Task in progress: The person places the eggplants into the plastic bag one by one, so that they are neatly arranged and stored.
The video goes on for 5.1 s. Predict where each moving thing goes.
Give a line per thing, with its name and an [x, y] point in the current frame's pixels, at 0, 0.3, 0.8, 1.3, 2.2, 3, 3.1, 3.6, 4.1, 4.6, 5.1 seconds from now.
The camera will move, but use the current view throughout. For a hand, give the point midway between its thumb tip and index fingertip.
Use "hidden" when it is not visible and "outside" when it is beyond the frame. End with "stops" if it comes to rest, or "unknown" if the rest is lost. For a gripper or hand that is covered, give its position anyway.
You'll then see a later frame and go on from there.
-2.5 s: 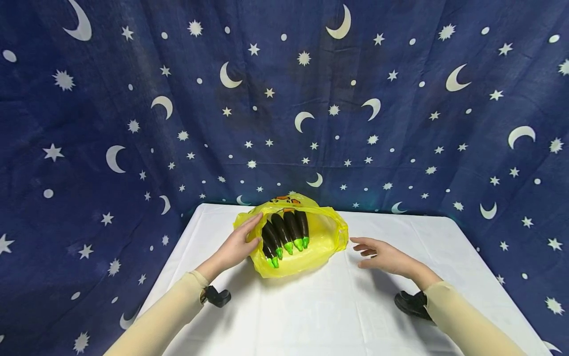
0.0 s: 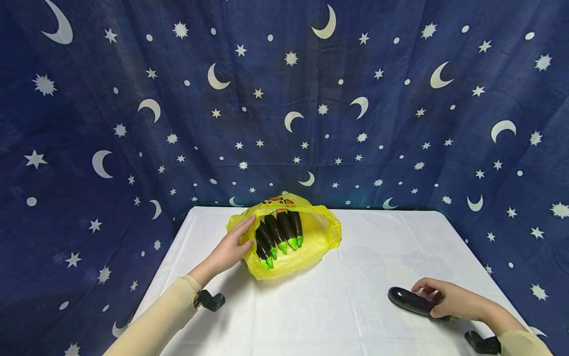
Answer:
dark purple eggplant with green stem: [419, 304] [420, 303] [419, 303] [413, 294] [386, 265] [356, 254] [351, 253] [328, 243] [314, 234] [307, 230] [304, 227]
right hand: [427, 306] [428, 306] [428, 307] [418, 292] [394, 262] [365, 253] [360, 252] [337, 242] [323, 232] [315, 227] [311, 223]

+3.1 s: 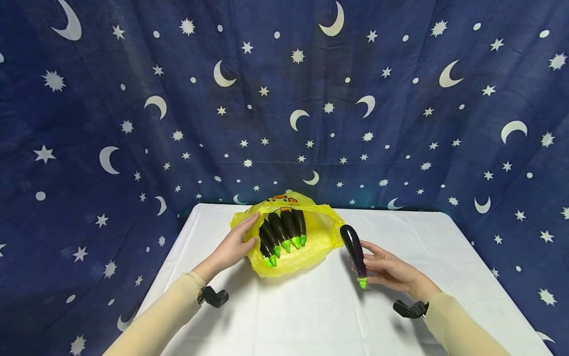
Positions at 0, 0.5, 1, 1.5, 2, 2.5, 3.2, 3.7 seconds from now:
dark purple eggplant with green stem: [356, 253] [333, 244] [318, 234] [312, 230] stops
right hand: [364, 252] [341, 242] [327, 232] [319, 226] stops

